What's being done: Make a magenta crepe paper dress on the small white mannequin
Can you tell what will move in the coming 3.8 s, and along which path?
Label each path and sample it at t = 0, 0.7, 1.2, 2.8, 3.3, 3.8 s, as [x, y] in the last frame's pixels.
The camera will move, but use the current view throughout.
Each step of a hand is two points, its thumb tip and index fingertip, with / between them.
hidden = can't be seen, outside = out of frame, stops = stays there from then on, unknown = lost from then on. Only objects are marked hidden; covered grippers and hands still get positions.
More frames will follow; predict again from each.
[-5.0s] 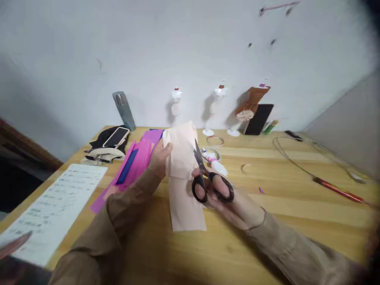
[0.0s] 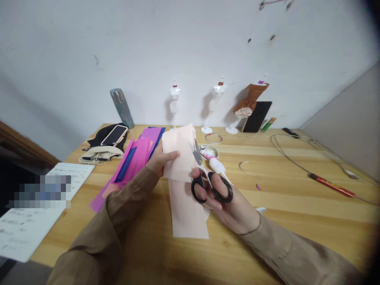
pale pink crepe paper: [183, 176] [183, 176] [185, 178] hidden [182, 182] [181, 183]
black-handled scissors: [205, 173] [206, 175] [207, 173] [205, 180] stops
right hand: [213, 172]/[193, 178] [213, 173]/[194, 178] [216, 172]/[196, 175] [215, 177]/[194, 181] [215, 182]/[194, 182] [214, 181]/[194, 179]

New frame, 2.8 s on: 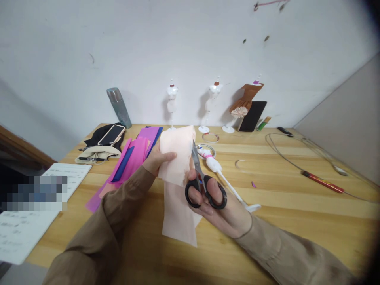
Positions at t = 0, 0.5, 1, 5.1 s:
pale pink crepe paper: hidden [178, 181] [178, 182] [180, 170]
black-handled scissors: [201, 179] [200, 180] [201, 180] [283, 182]
right hand: [210, 176]/[190, 179] [210, 180]/[190, 180] [209, 179]/[191, 178] [291, 179]/[280, 181]

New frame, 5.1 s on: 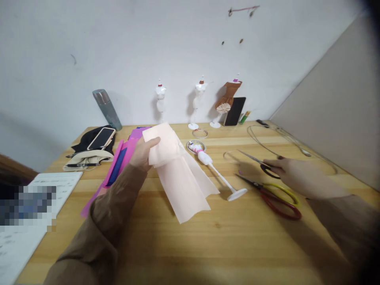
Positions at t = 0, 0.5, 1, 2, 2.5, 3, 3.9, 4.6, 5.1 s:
pale pink crepe paper: [176, 166] [178, 168] [174, 163] [170, 165] [172, 169] [175, 171] [179, 172] [165, 147] [183, 137]
red and yellow scissors: [270, 195] [273, 191] [277, 186] [205, 174] [205, 173] [207, 170] [210, 171] [209, 164] [213, 162]
left hand: [164, 138]/[165, 132] [166, 139]/[166, 130] [157, 130]/[164, 127] [150, 127]/[166, 129] [154, 131]/[170, 133] [159, 132]/[170, 134] [164, 134]/[174, 136] [141, 123]/[150, 116] [168, 157]/[181, 138]

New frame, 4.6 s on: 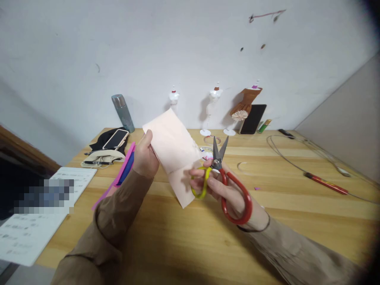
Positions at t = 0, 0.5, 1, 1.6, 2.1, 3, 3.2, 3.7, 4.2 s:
pale pink crepe paper: [174, 153] [193, 145] [183, 149] [174, 177] [173, 179] [180, 200] [183, 205] [185, 212] [186, 219]
red and yellow scissors: [219, 174] [225, 173] [232, 181] [227, 198] [230, 211] [210, 175] [205, 171] [204, 175] [200, 179]
left hand: [152, 127]/[162, 121] [178, 165]/[192, 147] [151, 136]/[154, 127] [170, 186]/[176, 200] [167, 175]/[165, 169] [179, 182]/[182, 173] [184, 183]/[187, 179] [174, 173]/[170, 171] [177, 177]/[171, 182]
right hand: [206, 177]/[205, 167] [201, 165]/[202, 160] [207, 176]/[203, 156] [206, 194]/[202, 176] [211, 206]/[211, 195] [199, 171]/[196, 165] [188, 171]/[192, 159] [187, 180]/[191, 164] [182, 186]/[188, 174]

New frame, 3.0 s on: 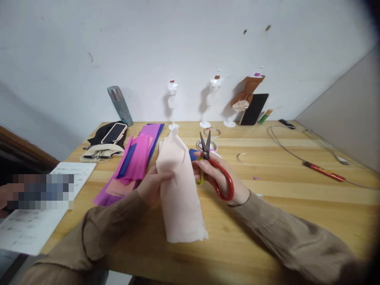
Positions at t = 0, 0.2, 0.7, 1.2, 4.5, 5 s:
pale pink crepe paper: [179, 190] [182, 195] [184, 202] [186, 208] hidden hidden
red and yellow scissors: [210, 165] [205, 161] [203, 165] [199, 170] [224, 188] [219, 184]
left hand: [178, 173]/[181, 165] [184, 173]/[186, 170] [173, 164]/[169, 163] [176, 169]/[171, 174] unknown
right hand: [198, 161]/[195, 156] [187, 162]/[191, 150] [186, 170]/[190, 155] [182, 177]/[187, 165] [221, 183]/[208, 192] [219, 176]/[205, 186]

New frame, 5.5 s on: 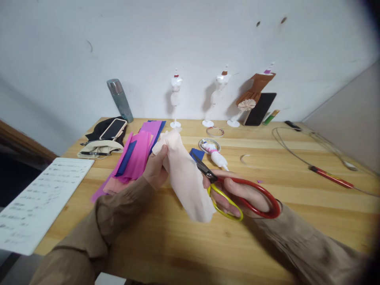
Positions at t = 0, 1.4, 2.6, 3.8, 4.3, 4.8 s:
pale pink crepe paper: hidden [184, 178] [183, 170] stops
right hand: [223, 179]/[206, 188] [221, 180]/[206, 189] [222, 176]/[201, 181] [217, 185]/[203, 191] [216, 181]/[202, 189] [215, 180]/[204, 190]

